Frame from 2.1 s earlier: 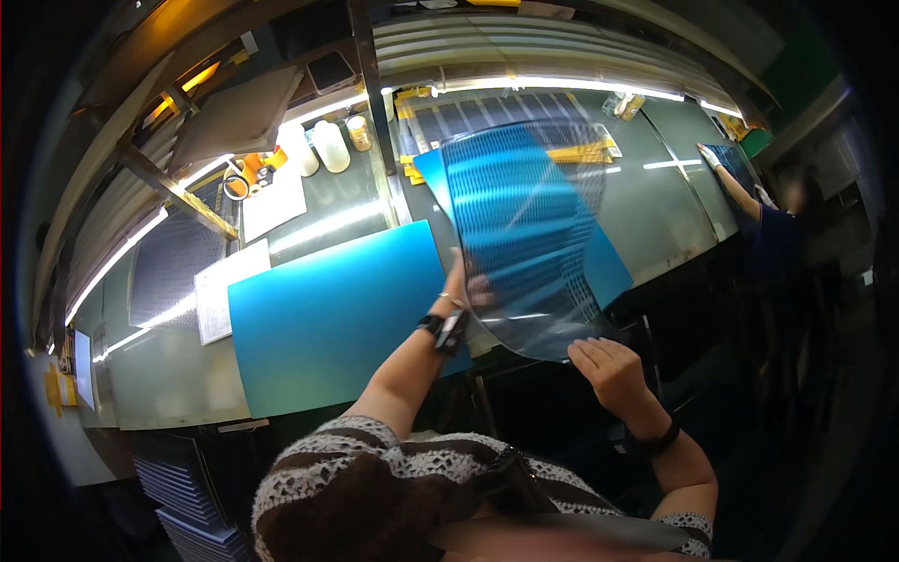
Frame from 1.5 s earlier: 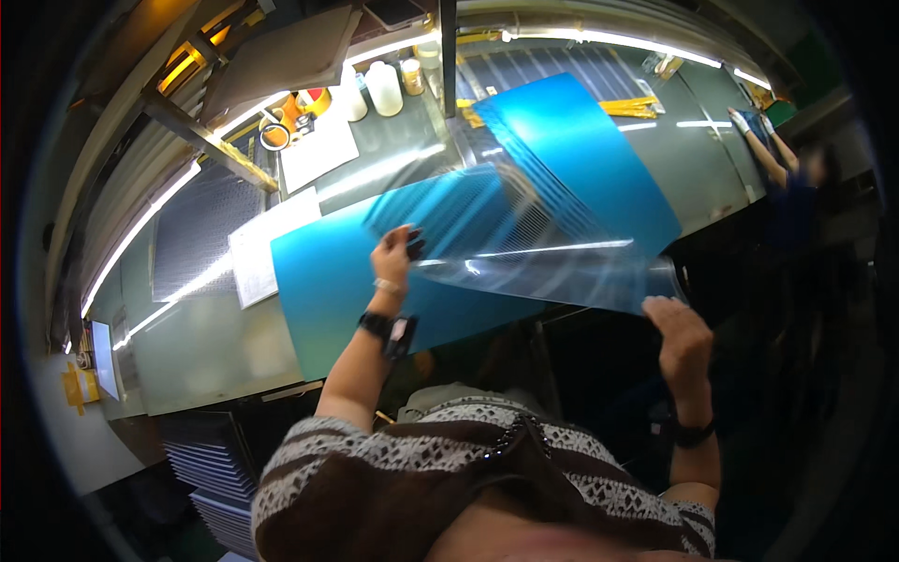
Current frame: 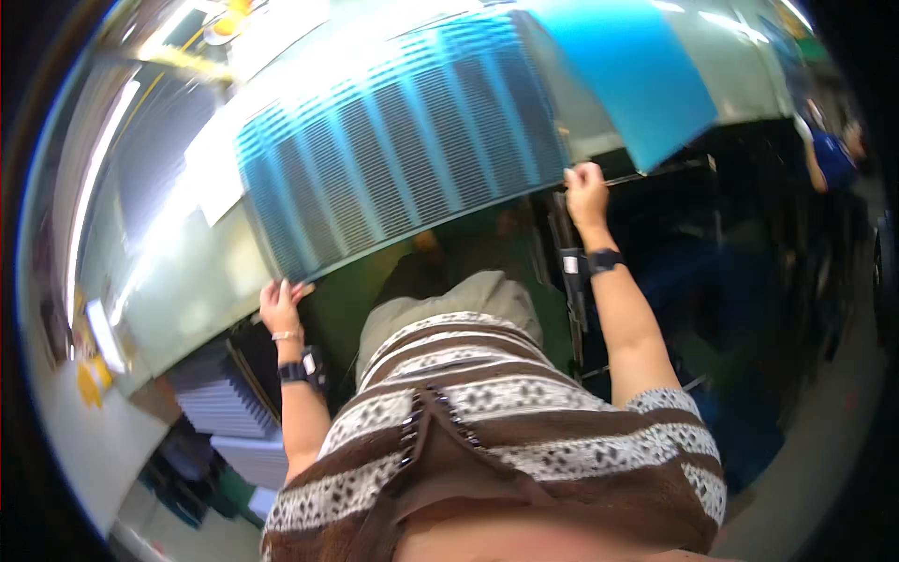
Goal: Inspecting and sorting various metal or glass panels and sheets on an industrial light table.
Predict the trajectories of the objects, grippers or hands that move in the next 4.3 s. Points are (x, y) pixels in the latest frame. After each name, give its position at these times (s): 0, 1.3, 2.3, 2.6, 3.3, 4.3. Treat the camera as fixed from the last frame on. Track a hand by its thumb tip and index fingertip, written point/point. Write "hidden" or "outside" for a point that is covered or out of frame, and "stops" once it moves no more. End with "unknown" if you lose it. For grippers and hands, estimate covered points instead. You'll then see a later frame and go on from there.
transparent film with black striped pattern: (393, 148) (394, 150) (395, 143) (397, 141) (390, 126) hidden
blue rectangular panel: (393, 145) (393, 145) (388, 138) (385, 133) (387, 119) (421, 123)
blue rectangular panel: (632, 70) (632, 70) (632, 70) (632, 70) (632, 70) (601, 31)
left hand: (283, 278)/(281, 274) (304, 281)/(314, 288) (268, 142)/(250, 134) (265, 143)/(248, 134) (320, 248)/(322, 223) (378, 197)/(330, 154)
right hand: (571, 171)/(579, 175) (544, 101)/(537, 79) (531, 41)/(517, 16) (588, 176)/(572, 148) (596, 127)/(568, 120) (669, 114)/(679, 126)

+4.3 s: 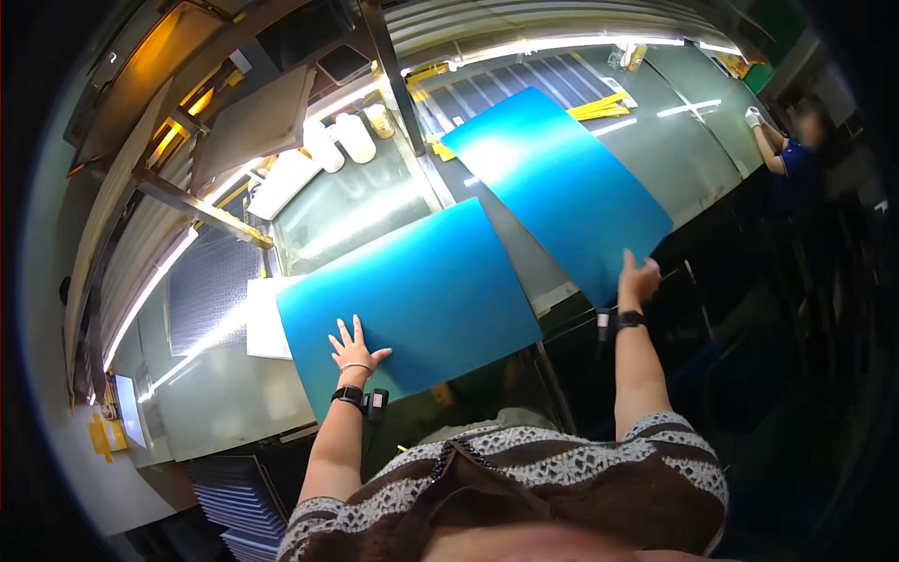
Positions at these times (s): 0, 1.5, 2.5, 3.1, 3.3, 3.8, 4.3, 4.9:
blue rectangular panel: (562, 190) (604, 255) (426, 337) (239, 432) (235, 421) (246, 402) stops
transparent film with black striped pattern: hidden (605, 257) (431, 281) (222, 388) (283, 367) (393, 331) (426, 327) (421, 316)
left hand: (387, 356)/(351, 319) (557, 279)/(568, 291) (393, 376)/(399, 361) (267, 472)/(271, 464) (254, 449)/(273, 448) (333, 431)/(350, 439) (336, 414)/(341, 420) (318, 419)/(319, 420)
right hand: (625, 252)/(638, 258) (565, 385)/(573, 363) (538, 337)/(525, 335) (298, 339)/(287, 325) (382, 331)/(372, 333) (524, 320)/(521, 341) (565, 318)/(560, 310) (551, 334)/(554, 334)

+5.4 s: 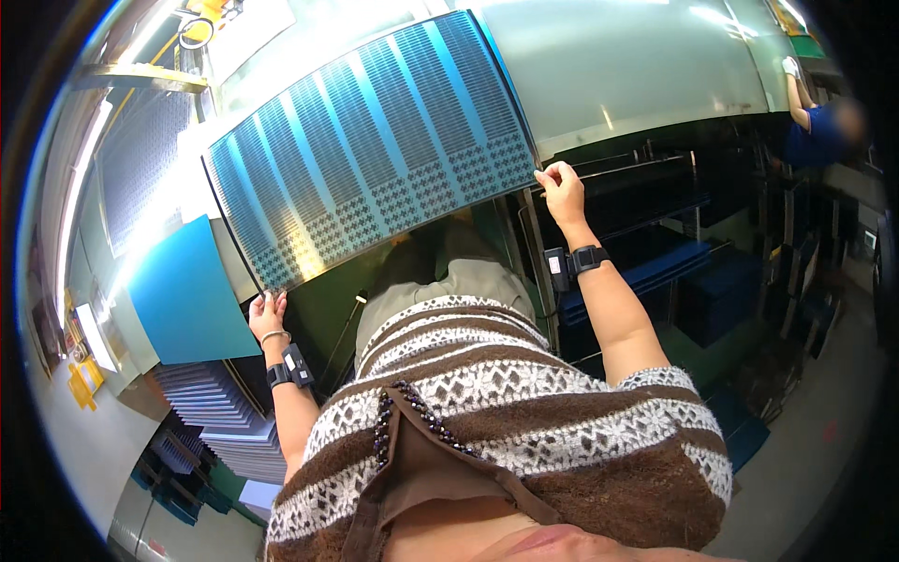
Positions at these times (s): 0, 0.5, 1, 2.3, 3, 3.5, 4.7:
transparent film with black striped pattern: (371, 149) (371, 149) (377, 154) (349, 159) (364, 150) (363, 154) (374, 153)
left hand: (267, 292)/(266, 293) (263, 285)/(262, 288) (260, 287)/(259, 289) (263, 284)/(262, 293) (278, 276)/(284, 281) (280, 290)/(282, 296) (241, 169)/(216, 180)
right hand: (539, 173)/(547, 177) (540, 173)/(547, 180) (540, 171)/(550, 174) (552, 172)/(560, 179) (556, 172)/(563, 177) (491, 41)/(487, 22) (547, 211)/(557, 192)

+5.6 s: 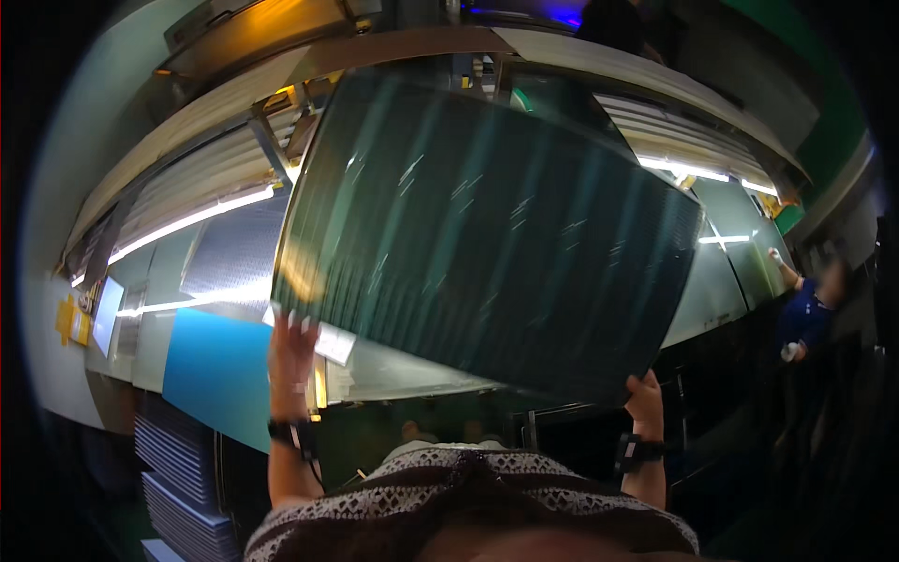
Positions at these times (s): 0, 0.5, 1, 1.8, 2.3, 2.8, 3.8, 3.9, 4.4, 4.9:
blue rectangular panel: (485, 236) (655, 99) hidden hidden hidden hidden hidden hidden hidden hidden
transparent film with black striped pattern: (485, 236) (648, 100) hidden hidden hidden hidden hidden hidden hidden hidden
blue panel with small drilled holes: hidden hidden hidden hidden (680, 441) (502, 346) (440, 335) (446, 333) (446, 341) (447, 324)
blue rectangular panel: (575, 135) (575, 135) (575, 135) (575, 135) (575, 135) (575, 135) (579, 158) (597, 168) (639, 287) (660, 341)
transparent film with circular circuit patterns: hidden hidden hidden hidden hidden hidden hidden hidden (634, 289) (658, 344)
left hand: (272, 317)/(290, 301) (381, 354)/(360, 334) (349, 346)/(332, 326) (393, 377)/(399, 346) (494, 359)/(494, 357) (402, 334)/(406, 338) (408, 414)/(405, 373) (398, 406)/(408, 370) (388, 406)/(405, 373) (377, 349)/(390, 334)
right hand: (625, 376)/(620, 360) (670, 172)/(663, 165) (682, 317)/(670, 310) (630, 482)/(626, 487) (717, 478)/(710, 474) (509, 407)/(507, 417) (603, 166)/(597, 164) (615, 177)/(612, 172) (677, 348)/(671, 339) (688, 442)/(681, 433)

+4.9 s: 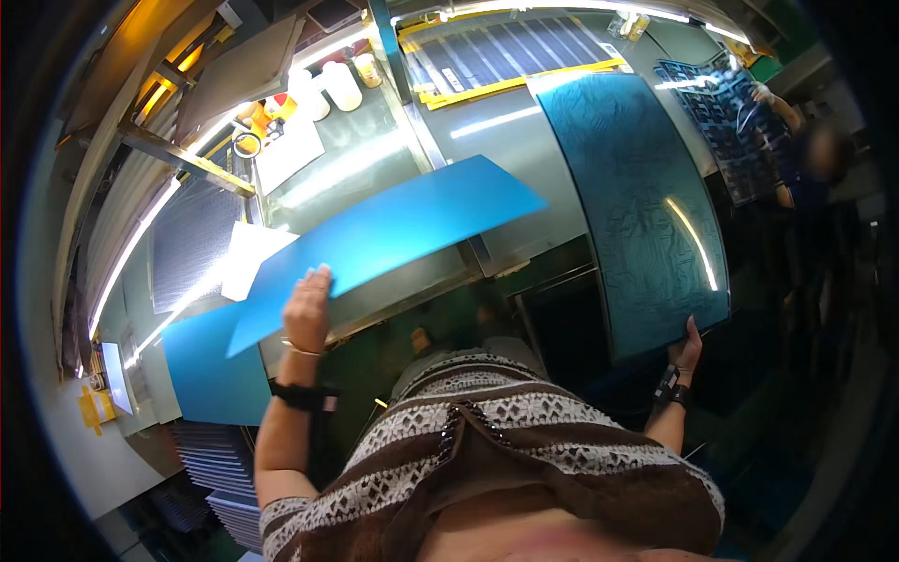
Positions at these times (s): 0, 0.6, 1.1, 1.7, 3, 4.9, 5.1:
blue panel with small drilled holes: (386, 239) (190, 299) (321, 267) (355, 263) stops
blue rectangular panel: (639, 204) (611, 223) (664, 204) (663, 211) (677, 129) (570, 172) (555, 156)
transparent film with circular circuit patterns: (639, 204) (609, 222) (661, 203) (658, 209) (679, 128) (559, 86) (524, 120)
left hand: (323, 293)/(329, 273) (204, 395)/(201, 376) (308, 321)/(315, 313) (353, 302)/(369, 310) (624, 217)/(626, 204) (543, 179)/(544, 187) (532, 165)/(532, 165)
right hand: (691, 317)/(681, 304) (668, 309)/(659, 302) (736, 281)/(737, 277) (724, 284)/(727, 276) (652, 293)/(682, 238) (686, 193)/(666, 164) (648, 220)/(620, 193)

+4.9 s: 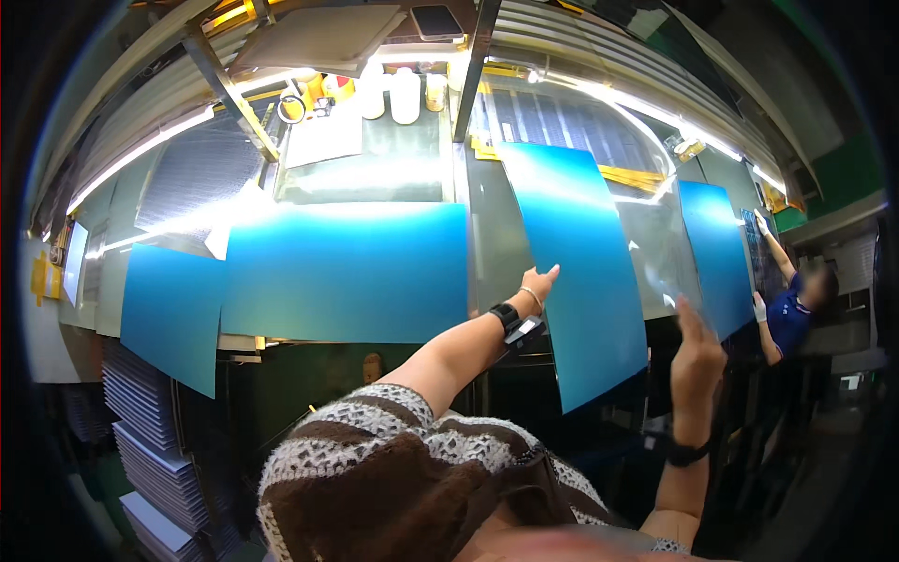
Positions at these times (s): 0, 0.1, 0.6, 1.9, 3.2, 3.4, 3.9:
blue rectangular panel: (583, 267) (575, 247) (571, 236) stops
transparent film with circular circuit patterns: (618, 190) (574, 210) (399, 295) (347, 277) stops
left hand: (556, 266)/(553, 272) (551, 249)/(550, 247) (268, 231)/(307, 244) (218, 236)/(221, 236) (240, 231)/(241, 230) (243, 234)/(243, 237) (239, 242)/(240, 243)
right hand: (693, 330)/(686, 299) (650, 345)/(636, 313) (468, 369)/(455, 357) (477, 340)/(483, 347) (493, 348)/(497, 358) stops

